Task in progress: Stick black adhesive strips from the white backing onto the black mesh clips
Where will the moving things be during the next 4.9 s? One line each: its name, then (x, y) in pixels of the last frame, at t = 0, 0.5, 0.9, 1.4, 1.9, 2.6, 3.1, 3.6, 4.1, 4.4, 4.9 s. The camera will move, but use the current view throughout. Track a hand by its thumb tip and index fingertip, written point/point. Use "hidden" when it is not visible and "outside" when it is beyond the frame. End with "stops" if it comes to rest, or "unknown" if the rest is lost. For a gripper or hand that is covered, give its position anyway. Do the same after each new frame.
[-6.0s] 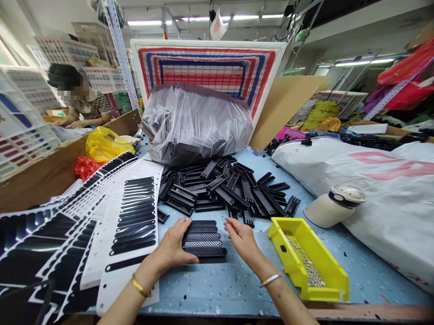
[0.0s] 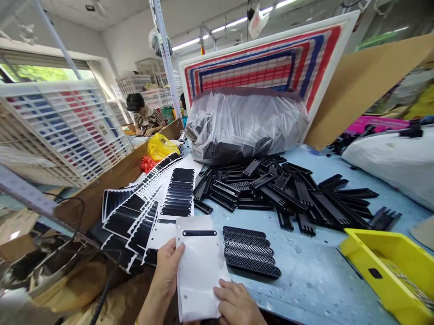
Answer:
black mesh clip: (253, 268) (253, 268) (253, 268) (253, 268) (253, 268) (253, 268) (253, 268) (253, 268) (253, 268) (247, 263) (237, 269)
small white backing sheet: (201, 269) (195, 269) (204, 273) (207, 279) (180, 242) (171, 208) stops
black adhesive strip: (199, 233) (195, 256) (205, 256) (226, 242) (250, 227) (254, 266) (253, 288) (248, 297) (271, 289) (268, 270) (242, 272)
left hand: (190, 242)/(190, 241) (194, 259)/(199, 265) unknown
right hand: (216, 306)/(218, 312) (200, 269)/(198, 253) (204, 260)/(199, 256) (205, 247)/(208, 266) (254, 228)/(255, 231) (286, 270)/(277, 268) (287, 286)/(281, 279) (264, 307)/(251, 304) (288, 296)/(275, 290) (276, 273)/(267, 270) (268, 278)/(257, 275)

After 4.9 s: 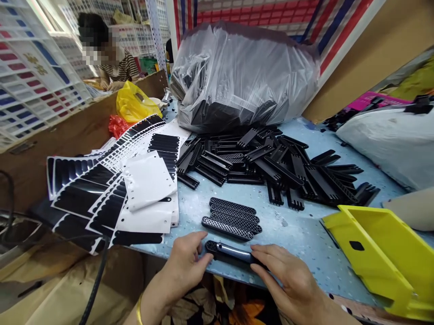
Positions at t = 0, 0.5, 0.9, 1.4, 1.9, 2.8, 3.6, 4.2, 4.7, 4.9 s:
black mesh clip: (229, 255) (224, 252) (224, 252) (225, 251) (227, 253) (232, 255) (235, 257) (242, 262) (235, 262) (237, 262)
left hand: (207, 255)/(211, 238) (211, 251)/(213, 242) (211, 251)/(214, 242) (212, 249)/(212, 242) (214, 239)/(212, 246) (216, 240)/(214, 249) (219, 240)/(212, 251) (220, 242)/(214, 251) (217, 248)/(213, 252) (218, 245)/(213, 253)
right hand: (260, 259)/(248, 255) (251, 255)/(239, 254) (248, 253)/(237, 254) (248, 255)/(239, 261) (247, 255)/(239, 262) (247, 256)/(237, 257) (247, 262)/(238, 253) (269, 268)/(266, 253) (248, 249)/(251, 257) (263, 252)/(257, 264)

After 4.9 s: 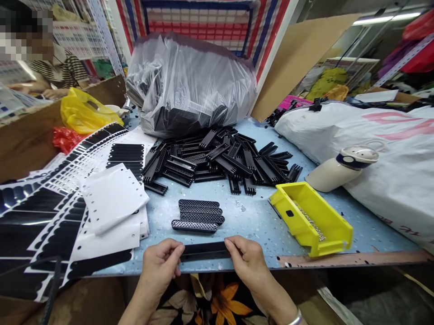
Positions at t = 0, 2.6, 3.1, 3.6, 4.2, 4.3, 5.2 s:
black mesh clip: (204, 253) (196, 247) stops
long white sheet of black strips: (117, 204) (123, 193) (122, 214) (123, 225) (123, 217) (122, 216) (113, 205)
black adhesive strip: (204, 249) (196, 245) stops
black adhesive strip: hidden (118, 212) (114, 242) (121, 255) (119, 248) (119, 246) (194, 265)
left hand: (187, 243)/(184, 252) (109, 210)/(104, 195) (93, 280)/(112, 250) (93, 272)/(105, 269) (102, 255)/(108, 259) (105, 252)/(111, 256) (167, 252)/(174, 246)

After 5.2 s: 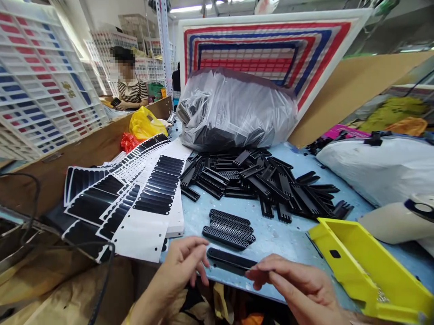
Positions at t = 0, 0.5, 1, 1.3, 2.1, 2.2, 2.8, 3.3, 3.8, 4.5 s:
black mesh clip: (225, 237) (225, 237) (225, 237) (225, 237) (226, 247) (227, 247) stops
black adhesive strip: (234, 269) (243, 294) (237, 279) (259, 253) (249, 253) (241, 250) (227, 241) stops
left hand: (208, 251)/(209, 249) (230, 290)/(222, 285) (213, 270)/(210, 264) (200, 239)/(201, 230) (210, 244)/(215, 239) (209, 245)/(215, 237) (210, 241)/(215, 235) (210, 240)/(215, 237) (210, 241)/(214, 237) (210, 230)/(211, 241)

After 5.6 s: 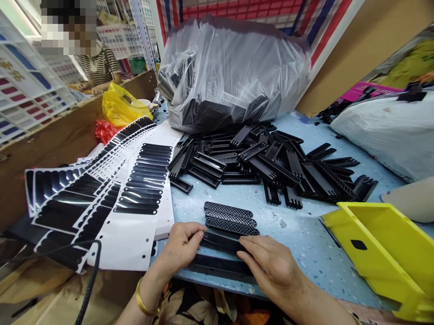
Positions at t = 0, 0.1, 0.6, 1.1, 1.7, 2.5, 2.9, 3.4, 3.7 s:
left hand: (204, 233)/(211, 235) (204, 237)/(210, 233) (205, 238)/(210, 233) (207, 241)/(212, 234) (205, 243)/(214, 241) (206, 242)/(214, 236) (205, 233)/(210, 239) (205, 229)/(208, 241) (206, 230)/(208, 240)

